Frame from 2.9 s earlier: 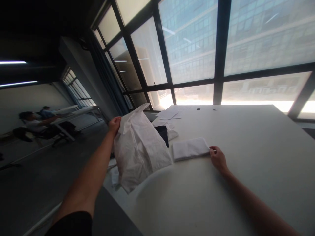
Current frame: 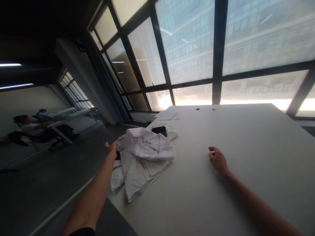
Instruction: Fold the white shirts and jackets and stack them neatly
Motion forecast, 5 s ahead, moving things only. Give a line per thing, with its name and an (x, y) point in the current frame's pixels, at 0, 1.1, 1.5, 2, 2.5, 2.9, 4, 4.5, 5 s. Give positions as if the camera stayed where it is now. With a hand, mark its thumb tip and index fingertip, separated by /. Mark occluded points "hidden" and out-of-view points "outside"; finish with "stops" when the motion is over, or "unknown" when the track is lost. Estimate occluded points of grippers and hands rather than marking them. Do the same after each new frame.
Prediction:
right hand: (210, 153)/(208, 148) (236, 170)/(232, 165) (235, 169)/(230, 165) (241, 173)/(236, 168) (242, 174)/(238, 172) (243, 175)/(238, 173) (240, 175)/(235, 171) (234, 173)/(229, 170) (233, 168)/(228, 166)

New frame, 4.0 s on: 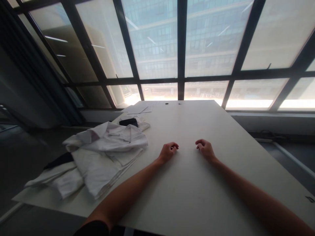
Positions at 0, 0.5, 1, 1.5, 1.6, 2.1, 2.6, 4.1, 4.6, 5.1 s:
white shirt: (112, 137) (112, 137) (112, 137) (112, 137) (112, 137) (112, 137) (111, 138) (169, 150) (178, 150) (181, 149)
left hand: (175, 148)/(179, 149) (176, 148)/(180, 149) (180, 151)/(183, 152) (181, 152)/(185, 152) (180, 152)/(184, 152) (147, 145)/(147, 134) (129, 144)/(130, 142) (203, 172)/(207, 165) (179, 146)/(179, 148) (178, 148)/(181, 146)
right hand: (199, 145)/(196, 144) (195, 145)/(192, 145) (194, 143)/(192, 142) (194, 143)/(191, 142) (194, 143)/(191, 142) (194, 143)/(191, 142) (194, 143)/(190, 143) (193, 138)/(190, 135) (206, 139)/(203, 138) (204, 135)/(201, 133)

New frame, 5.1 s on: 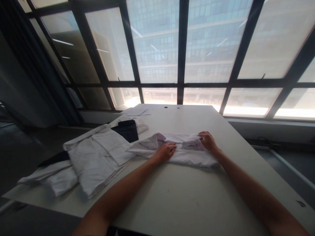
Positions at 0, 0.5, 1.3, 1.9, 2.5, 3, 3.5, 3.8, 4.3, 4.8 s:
white shirt: (177, 151) (180, 150) (194, 151) (190, 149) stops
left hand: (175, 150)/(178, 148) (174, 150)/(178, 148) (187, 162)/(192, 160) (163, 142)/(164, 138) (159, 137)/(160, 135) (154, 136)/(153, 132) unknown

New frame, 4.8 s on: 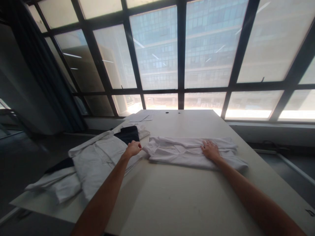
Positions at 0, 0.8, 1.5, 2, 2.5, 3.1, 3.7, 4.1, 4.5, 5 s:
white shirt: (191, 152) (192, 153) (192, 159) (191, 160) (194, 160) (194, 160) (192, 158) (192, 156) (195, 155) (192, 147)
left hand: (141, 147)/(141, 146) (159, 149)/(158, 144) (165, 161)/(166, 153) (165, 144)/(167, 144) (170, 139)/(170, 138) (181, 144)/(183, 140) (181, 144)/(183, 138) (179, 141)/(181, 138) (170, 146)/(172, 142) (166, 148)/(167, 143)
right hand: (202, 146)/(203, 142) (203, 146)/(203, 142) (202, 153)/(202, 148) (209, 151)/(205, 149) (212, 138)/(205, 132) (202, 145)/(202, 141) (204, 135)/(203, 133) (202, 153)/(202, 148) (208, 158)/(208, 152) (208, 149)/(209, 144)

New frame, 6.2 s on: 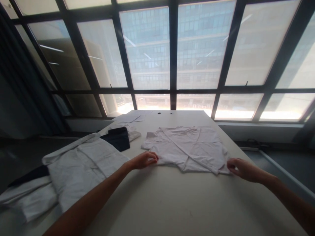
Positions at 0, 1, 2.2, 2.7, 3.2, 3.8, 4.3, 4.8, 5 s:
white shirt: (186, 149) (190, 149) stops
left hand: (158, 161)/(158, 162) (174, 157)/(177, 153) (174, 157)/(176, 151) (174, 157)/(176, 151) (174, 157)/(176, 151) (174, 157)/(175, 151) (174, 158)/(175, 152) (173, 169)/(178, 161) (173, 169)/(176, 165)

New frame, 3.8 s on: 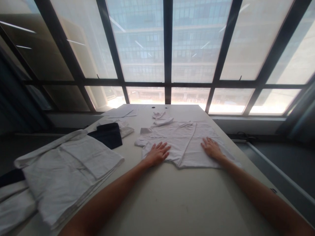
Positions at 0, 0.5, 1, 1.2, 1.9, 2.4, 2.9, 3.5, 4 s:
white shirt: (186, 144) (188, 145) (186, 146) (186, 146) (189, 150) (190, 150) (189, 151) stops
left hand: (169, 154)/(170, 147) (169, 155)/(170, 148) (169, 166)/(173, 157) (169, 166)/(171, 162) (169, 157)/(170, 156) (166, 157)/(168, 150) (151, 168)/(149, 170) (165, 155)/(168, 151) (167, 156)/(170, 149)
right hand: (203, 144)/(204, 139) (216, 140)/(218, 136) (204, 146)/(203, 141) (204, 145)/(204, 140) (208, 149)/(207, 144) (181, 179)/(184, 176) (185, 175)/(187, 180) (173, 158)/(169, 152) (181, 149)/(181, 142)

